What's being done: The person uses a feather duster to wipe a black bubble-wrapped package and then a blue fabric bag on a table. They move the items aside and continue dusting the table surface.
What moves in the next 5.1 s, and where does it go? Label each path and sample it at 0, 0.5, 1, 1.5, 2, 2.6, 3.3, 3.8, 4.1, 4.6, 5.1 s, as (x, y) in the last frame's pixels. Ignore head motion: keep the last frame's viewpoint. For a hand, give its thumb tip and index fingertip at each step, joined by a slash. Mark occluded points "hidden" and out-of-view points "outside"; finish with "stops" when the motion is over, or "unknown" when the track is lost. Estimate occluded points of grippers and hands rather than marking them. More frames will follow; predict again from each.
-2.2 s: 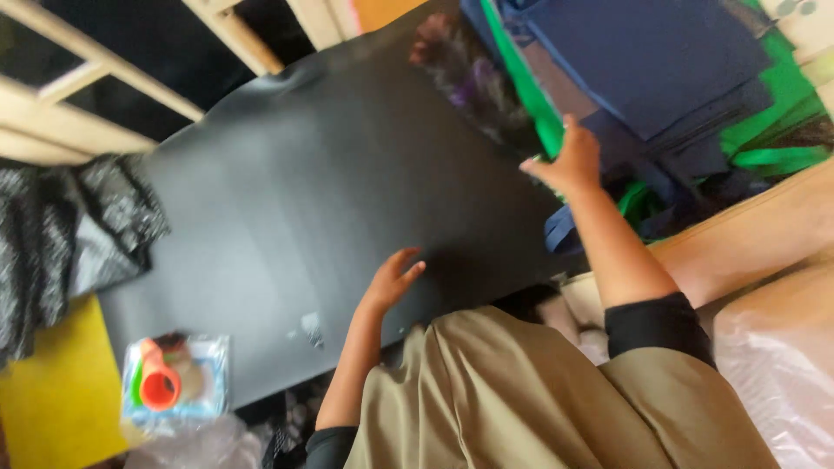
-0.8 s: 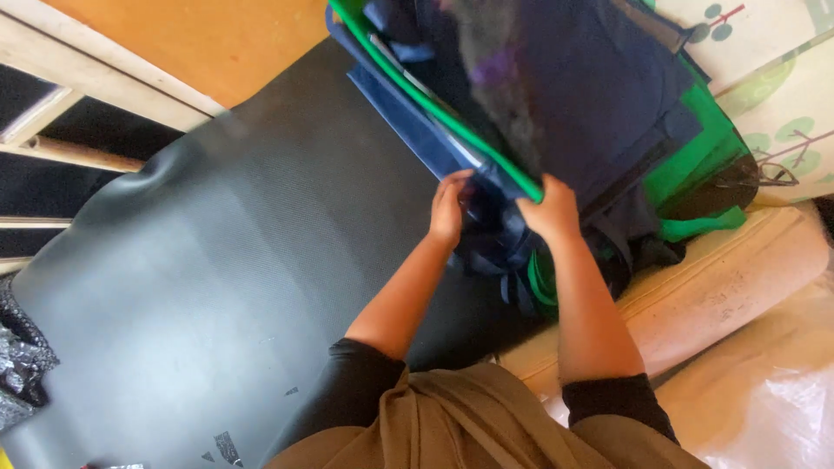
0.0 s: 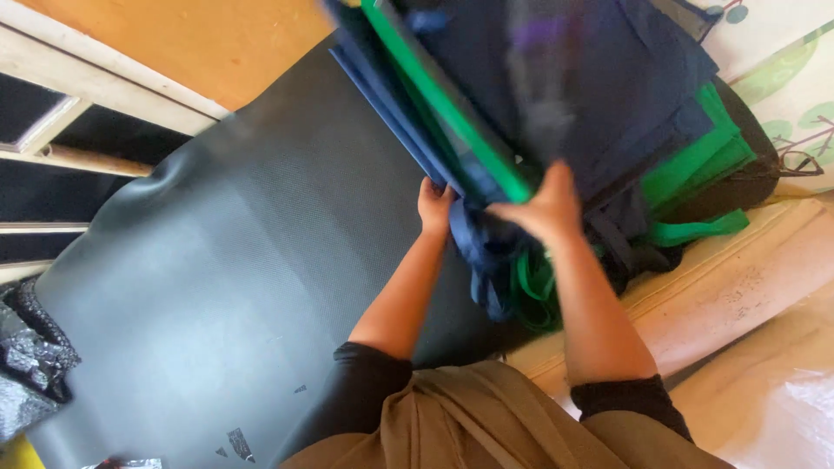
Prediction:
navy fabric bag with clear window: (384, 111) (397, 124) (367, 132) (368, 137) (310, 184) (273, 234) (227, 276) (215, 288) stops
feather duster: (545, 59) (561, 63) (421, 110) (512, 78) (541, 72) (497, 116) (289, 220) (238, 272) (130, 413) (92, 315) (88, 325)
stack of navy and green fabric bags: (573, 104) (588, 96) (544, 102) (586, 99) (596, 91) outside stops
left hand: (452, 183)/(445, 181) (440, 197)/(431, 188) (447, 191)/(422, 181) (400, 207)/(384, 201) (242, 240)/(221, 246) (343, 308)/(333, 290) (176, 386)/(200, 357) (131, 462)/outside (195, 423)/(160, 415) stops
right hand: (496, 208)/(552, 170) (539, 187)/(561, 168) (455, 231)/(494, 183) (516, 188)/(530, 179) (530, 185)/(547, 178) (499, 216)/(554, 169) (316, 282)/(316, 282) (349, 323)/(344, 294) (251, 406)/(240, 396) (201, 339)/(185, 326) (202, 349)/(192, 339)

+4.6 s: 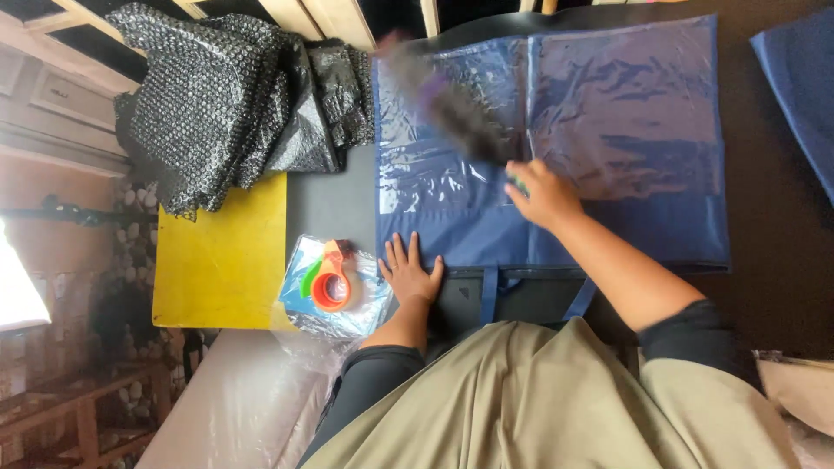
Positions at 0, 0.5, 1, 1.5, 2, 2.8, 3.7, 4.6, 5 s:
navy fabric bag with clear window: (547, 150) (547, 150) (547, 150) (547, 150) (547, 150) (547, 150) (547, 150) (556, 163) (650, 109)
feather duster: (450, 111) (448, 110) (459, 156) (496, 167) (517, 165) (783, 119) (715, 168) outside outside
left hand: (440, 260)/(414, 233) (438, 258)/(412, 232) (439, 258)/(411, 232) (438, 258)/(411, 232) (437, 257)/(410, 231) (522, 271)/(499, 242) (517, 270)/(494, 241) (675, 288)/(649, 214) (649, 187)/(666, 137)
right hand: (511, 189)/(509, 168) (519, 196)/(517, 182) (543, 224)/(539, 210) (580, 233)/(583, 223) (587, 233)/(585, 222) (760, 211)/(763, 198) (743, 231)/(741, 220) (686, 225)/(685, 210) (661, 253)/(745, 217)

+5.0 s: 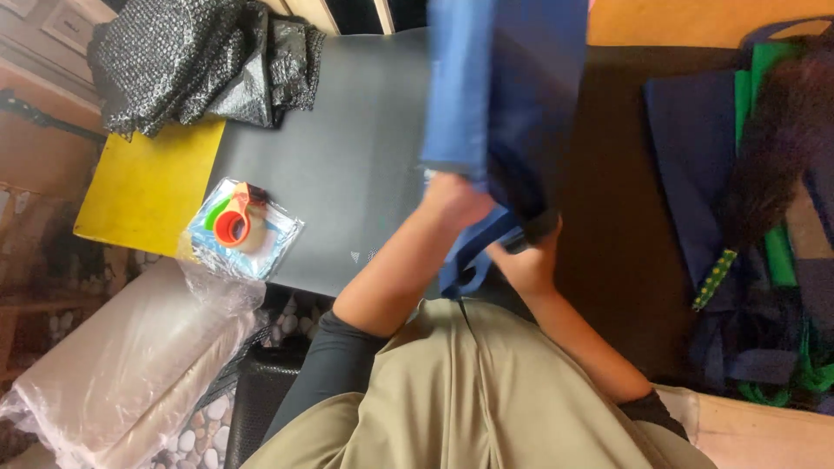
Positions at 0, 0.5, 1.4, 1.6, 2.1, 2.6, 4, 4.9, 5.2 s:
navy fabric bag with clear window: (502, 104) (438, 131) (454, 150) stops
feather duster: (771, 163) (771, 163) (760, 161) (731, 133) (394, 124) (392, 96) (492, 102) (496, 178) (539, 126)
left hand: (455, 150)/(483, 115) (324, 197)/(348, 185) (327, 219)/(295, 211) (369, 226)/(328, 211) (363, 229)/(332, 212) stops
right hand: (495, 232)/(550, 203) (507, 252)/(510, 228) (690, 258)/(731, 259) (662, 231)/(664, 229) (486, 176)/(479, 161) (475, 163)/(474, 152) (549, 188)/(555, 180) (588, 241)/(593, 227) (593, 242)/(598, 223)

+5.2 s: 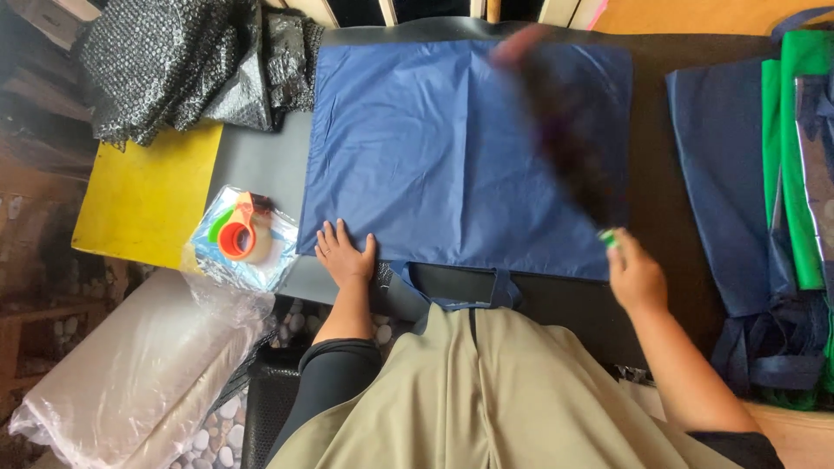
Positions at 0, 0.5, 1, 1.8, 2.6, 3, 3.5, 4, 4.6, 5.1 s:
navy fabric bag with clear window: (467, 156) (467, 156) (467, 156) (464, 156) (475, 125) (497, 174) (490, 177) (494, 177) (500, 172) (505, 176)
feather duster: (560, 137) (573, 138) (780, 117) (797, 227) stops
left hand: (370, 236)/(339, 221) (369, 236)/(339, 220) (368, 236)/(337, 220) (519, 245)/(540, 204) (373, 205)/(390, 203) (367, 248)/(341, 247) (359, 270)/(332, 255) (362, 268)/(333, 252) (364, 275)/(337, 257) (356, 274)/(339, 263)
right hand: (613, 252)/(617, 232) (620, 252)/(624, 230) (769, 243)/(787, 229) (549, 240)/(575, 203) (537, 263)/(560, 236) (532, 291)/(567, 243) (525, 293)/(556, 237) (508, 336)/(506, 314) (526, 317)/(527, 306) (516, 309)/(516, 291)

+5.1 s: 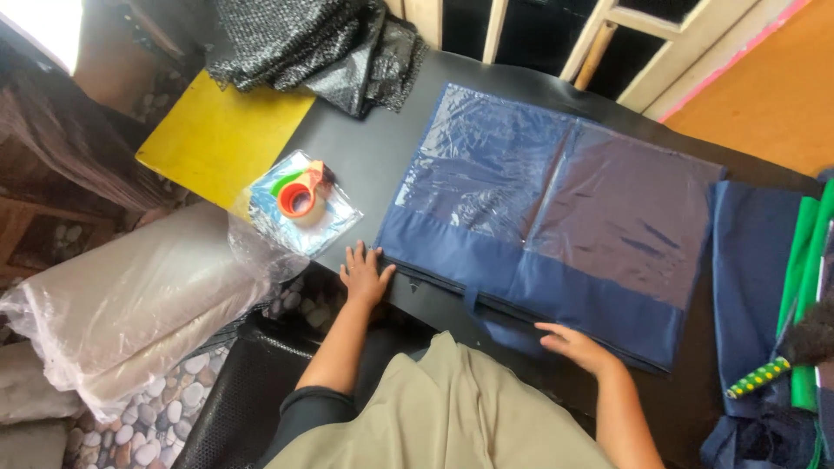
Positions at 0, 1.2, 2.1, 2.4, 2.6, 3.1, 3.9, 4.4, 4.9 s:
orange tape dispenser: (298, 195) (306, 195) (269, 166) (266, 163) (267, 166) (270, 167) stops
light blue plastic packet: (306, 207) (311, 204) (273, 175) (270, 173) (272, 177) (277, 178) stops
bundle of black bubble wrap: (284, 36) (284, 36) (284, 36) (284, 36) (284, 36) (284, 36) (284, 36) (284, 36) (300, 20)
black plastic bag: (348, 78) (348, 78) (348, 78) (348, 78) (348, 78) (348, 78) (348, 78) (328, 26) outside
left hand: (393, 266)/(379, 252) (329, 234)/(311, 211) (305, 206)/(273, 176) (301, 201)/(273, 177) (300, 203)/(272, 178) (303, 204)/(276, 181) stops
right hand: (539, 342)/(538, 328) (472, 255)/(501, 234) (472, 256)/(502, 237) (470, 257)/(500, 237) (466, 241)/(500, 237) (344, 140)/(343, 102) (353, 133)/(351, 117) (316, 97)/(338, 78) (296, 29)/(319, 61)

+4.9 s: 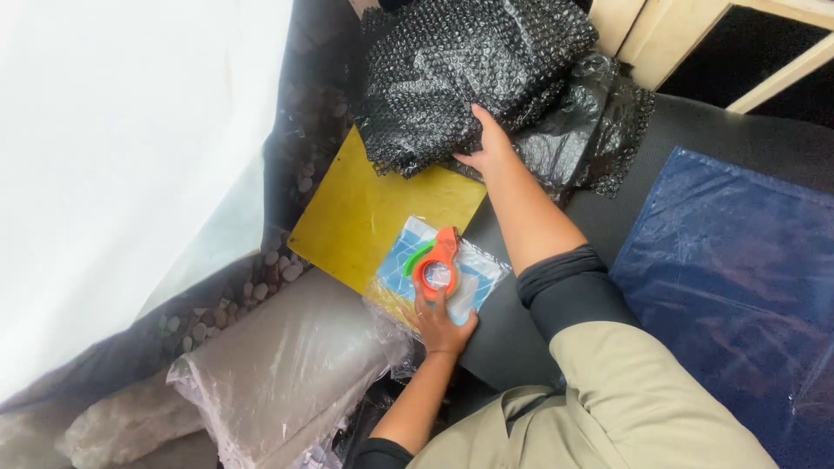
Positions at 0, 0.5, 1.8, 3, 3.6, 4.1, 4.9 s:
bundle of black bubble wrap: (469, 78) (495, 88) (514, 113) (531, 70) (557, 57) (548, 53) (562, 72)
black plastic bag: (563, 137) (563, 137) (563, 137) (563, 137) (553, 172) (523, 163) (509, 388)
left hand: (475, 310)/(446, 287) (471, 311)/(444, 289) (471, 309)/(442, 286) (452, 286)/(427, 267) (487, 153)/(473, 158) (476, 195)/(465, 193) (332, 377)/(326, 354)
right hand: (473, 102)/(485, 124) (547, 123)/(544, 127) (480, 277)/(487, 256) (513, 96)/(495, 108) (509, 166)/(525, 127) (520, 145)/(527, 137) (535, 175)/(545, 160)

